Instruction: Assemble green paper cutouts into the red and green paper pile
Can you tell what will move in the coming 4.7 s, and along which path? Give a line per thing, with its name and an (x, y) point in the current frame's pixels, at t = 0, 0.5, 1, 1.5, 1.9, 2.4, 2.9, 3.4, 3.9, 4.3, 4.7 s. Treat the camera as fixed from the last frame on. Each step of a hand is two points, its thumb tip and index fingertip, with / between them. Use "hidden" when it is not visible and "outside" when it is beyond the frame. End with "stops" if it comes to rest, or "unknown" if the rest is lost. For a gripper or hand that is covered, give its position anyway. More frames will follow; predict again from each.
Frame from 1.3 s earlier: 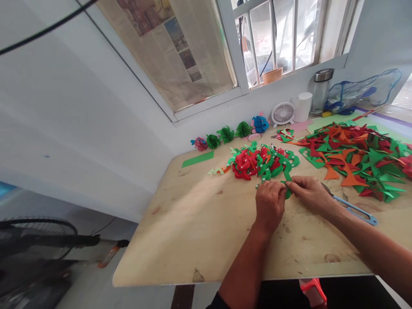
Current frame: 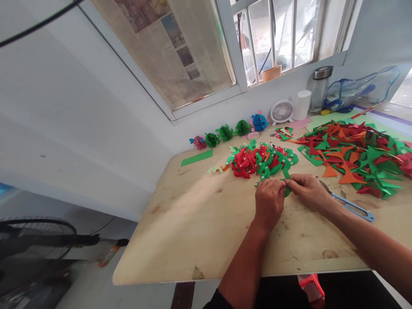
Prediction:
green paper cutout with white tape tabs: hidden hidden hidden hidden hidden hidden hidden (265, 174) (270, 177) (274, 182) (274, 181)
left hand: (284, 187)/(287, 190) (284, 188)/(287, 189) (284, 187)/(288, 188) (284, 187)/(286, 191) (283, 187)/(285, 192) (277, 185)/(279, 185) (277, 184)/(276, 189) (269, 188)/(271, 182) (268, 182)/(269, 174) (269, 187)/(274, 182) (266, 182)/(269, 174)

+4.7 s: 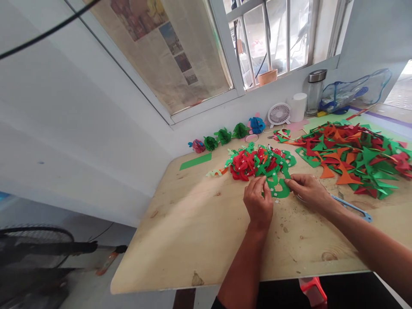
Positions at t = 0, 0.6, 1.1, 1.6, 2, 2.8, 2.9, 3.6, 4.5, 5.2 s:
green paper cutout with white tape tabs: (272, 184) (273, 182) (276, 186) (276, 190) (274, 188) (280, 192) (280, 192) (280, 192) hidden hidden
left hand: (265, 185)/(268, 177) (270, 183)/(269, 180) (278, 186)/(275, 183) (274, 184)/(273, 187) (272, 184)/(269, 186) (277, 185)/(274, 190) (278, 185)/(274, 191) (278, 184)/(273, 190) (277, 183)/(271, 187) (272, 182)/(274, 179)
right hand: (284, 182)/(298, 192) (283, 182)/(288, 192) (283, 184)/(279, 192) (282, 186)/(284, 195) (279, 183)/(292, 193) (278, 188)/(288, 197) (278, 188)/(288, 198) (280, 190)/(289, 197) (280, 180)/(286, 194) (280, 182)/(291, 193)

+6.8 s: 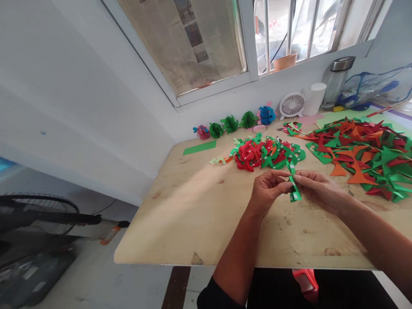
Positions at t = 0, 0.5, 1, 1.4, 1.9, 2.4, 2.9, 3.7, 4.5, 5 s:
right hand: (293, 177)/(297, 188) (291, 176)/(292, 186) (289, 178)/(292, 189) (289, 180)/(294, 189) (292, 176)/(295, 184) (293, 174)/(293, 181) (295, 174)/(296, 178) stops

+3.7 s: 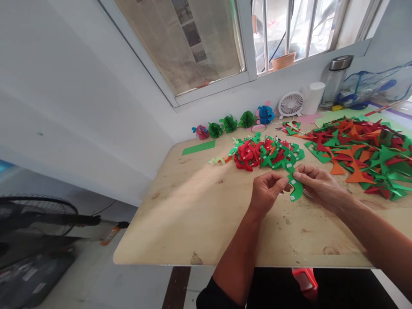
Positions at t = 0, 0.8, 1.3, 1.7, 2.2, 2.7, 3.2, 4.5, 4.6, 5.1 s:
green paper cutout with white tape tabs: (295, 184) (295, 182) (297, 182) (296, 182) (295, 182) (294, 182) (286, 177) (288, 173) (289, 174) (285, 172)
left hand: (291, 179)/(289, 185) (294, 184)/(291, 175) (294, 185)/(293, 176) (293, 184)/(292, 176) (290, 184)/(288, 177) (289, 181)/(285, 180) (281, 178)/(281, 180) (282, 174)/(280, 179) (280, 173)/(278, 177) (278, 176)/(279, 178)

